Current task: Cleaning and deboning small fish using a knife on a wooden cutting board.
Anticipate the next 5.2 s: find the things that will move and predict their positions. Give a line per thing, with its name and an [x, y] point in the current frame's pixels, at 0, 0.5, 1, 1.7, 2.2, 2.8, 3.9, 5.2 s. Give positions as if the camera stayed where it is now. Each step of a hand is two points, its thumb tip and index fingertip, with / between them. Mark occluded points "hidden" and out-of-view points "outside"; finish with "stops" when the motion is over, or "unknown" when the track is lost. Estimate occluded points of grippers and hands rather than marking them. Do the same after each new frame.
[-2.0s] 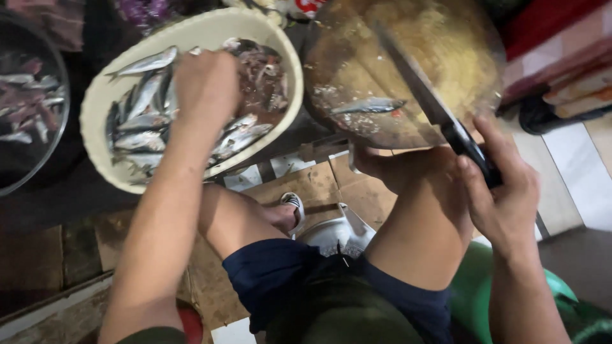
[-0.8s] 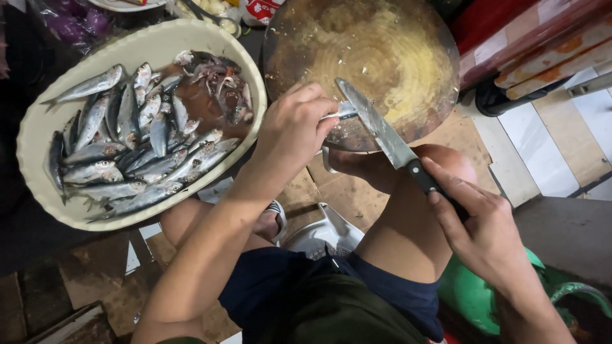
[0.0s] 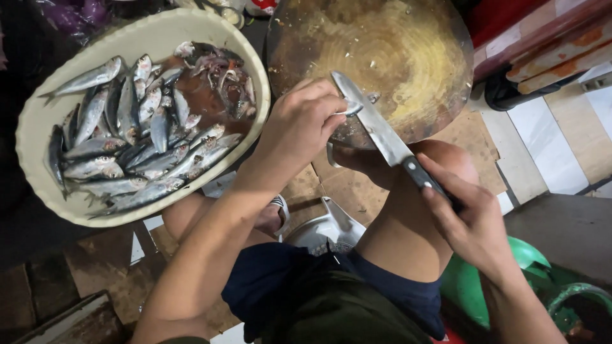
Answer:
black-handled kitchen knife: [400, 153] [388, 143] [380, 141] [386, 152] [376, 147] [366, 148] [374, 149] [369, 142]
thin pink and silver fish fillet: hidden hidden hidden hidden [332, 99] [322, 96] [306, 106] [312, 114]
left hand: [346, 123]/[346, 109] [346, 119]/[348, 107] [335, 123]/[338, 117] [322, 126]/[325, 122] [329, 123]/[331, 117] [320, 123]/[328, 115] [298, 101]/[291, 96] [308, 95]/[314, 100]
right hand: [428, 191]/[422, 160] [417, 180]/[411, 148] [410, 176]/[403, 145] [420, 190]/[410, 157] [406, 184]/[399, 152] [393, 184]/[388, 150] [399, 183]/[399, 154] [395, 174]/[390, 143]

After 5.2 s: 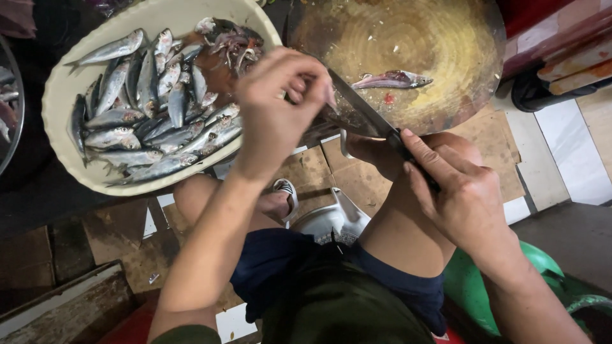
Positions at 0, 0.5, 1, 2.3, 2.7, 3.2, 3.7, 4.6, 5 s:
black-handled kitchen knife: [384, 129] [412, 107] [455, 100] [458, 98] [428, 114] [419, 135] [428, 138] [411, 143] [405, 136]
small silver fish: [393, 81] [393, 81] [398, 83] [331, 81] [330, 91] [336, 92] [339, 91] [347, 97] [348, 97]
left hand: [325, 76]/[331, 81] outside [396, 106]/[401, 77] [332, 82]/[338, 70] [327, 99]/[331, 78] [340, 99]/[339, 76] [338, 102]/[336, 85] [344, 106]/[341, 93] [331, 110]/[327, 97]
right hand: [409, 163]/[407, 131] [429, 150]/[440, 117] [464, 151]/[476, 121] [473, 149]/[481, 120] [445, 166]/[452, 141] [447, 178]/[447, 144] [460, 187]/[460, 149] [441, 184]/[441, 152] [436, 174]/[433, 143]

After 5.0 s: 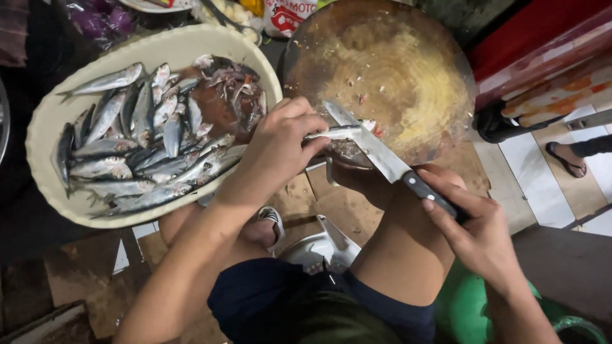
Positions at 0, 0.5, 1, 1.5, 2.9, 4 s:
black-handled kitchen knife: [396, 169] [392, 172] [401, 168] [381, 166] [385, 154] [448, 166]
small silver fish: [342, 132] [347, 134] [354, 129] [353, 131] [367, 126] [352, 139]
thin pink and silver fish fillet: hidden hidden hidden [344, 134] [91, 80] hidden
left hand: [328, 144]/[325, 132] [336, 144]/[333, 137] [332, 142]/[330, 137] [334, 138]/[330, 137] [159, 83]/[150, 78] [335, 146]/[340, 131]
right hand: [426, 204]/[421, 176] [423, 208]/[418, 180] [426, 202]/[421, 175] [406, 203]/[402, 173] [413, 192]/[413, 162] [465, 207]/[463, 179]

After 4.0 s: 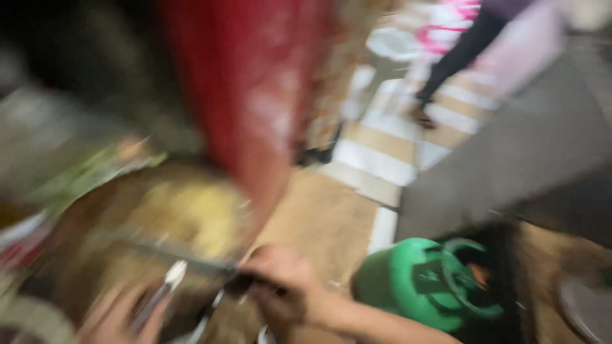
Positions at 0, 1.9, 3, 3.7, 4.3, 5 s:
black-handled kitchen knife: [218, 271] [227, 255] [236, 275] [203, 278] [193, 282] [195, 288]
small blue-backed silver fish: hidden [78, 294] [129, 292] [133, 286] [136, 291] [143, 285]
left hand: [164, 299]/[157, 286] [60, 328]/[63, 328] [146, 296]/[132, 286] [142, 295]/[134, 285] [135, 305]/[130, 302] [144, 303]/[141, 305]
right hand: [254, 289]/[240, 268] [253, 277]/[242, 263] [276, 291]/[261, 263] [238, 291]/[227, 268] [231, 296]/[211, 273] [235, 303]/[217, 281]

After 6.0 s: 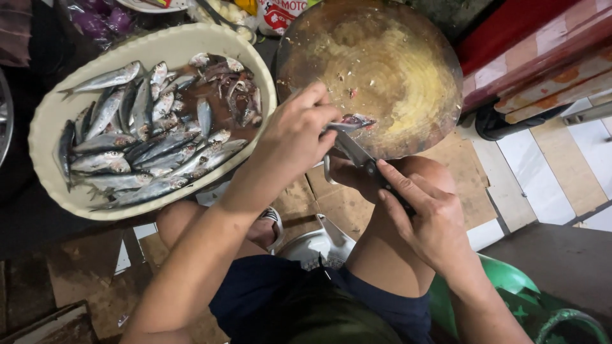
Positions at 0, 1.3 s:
small blue-backed silver fish: [346, 123] [373, 109]
thin pink and silver fish fillet: [333, 125] [313, 120]
left hand: [332, 135]/[338, 127] [311, 111]/[309, 102]

